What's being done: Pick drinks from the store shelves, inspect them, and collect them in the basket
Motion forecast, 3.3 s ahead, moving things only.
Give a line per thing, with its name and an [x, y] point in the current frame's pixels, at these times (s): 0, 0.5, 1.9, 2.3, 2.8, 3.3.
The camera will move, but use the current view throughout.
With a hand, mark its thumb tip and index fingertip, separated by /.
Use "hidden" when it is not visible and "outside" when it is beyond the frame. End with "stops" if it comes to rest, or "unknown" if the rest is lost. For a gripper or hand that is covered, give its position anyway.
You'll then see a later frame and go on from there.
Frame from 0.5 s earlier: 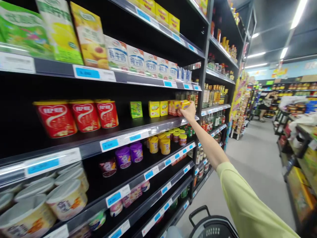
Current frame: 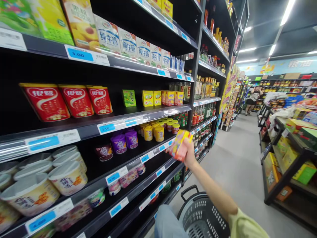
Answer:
yellow and pink drink carton: [181, 145] [172, 233] [173, 232] [171, 235] outside [175, 237]
right hand: [182, 149]/[179, 146] [169, 222]/[171, 216] [175, 203]/[171, 209] [172, 208]/[168, 208] [168, 209]/[159, 219] [176, 207]/[165, 219]

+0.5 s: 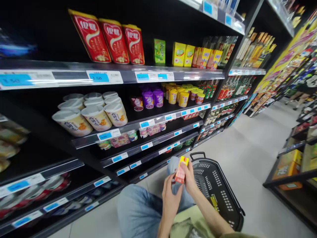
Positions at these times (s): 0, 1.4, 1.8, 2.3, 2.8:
right hand: [181, 163]/[182, 161] [188, 154]/[184, 157] [185, 156]/[181, 155] [182, 155]/[173, 159] [188, 157]/[178, 161]

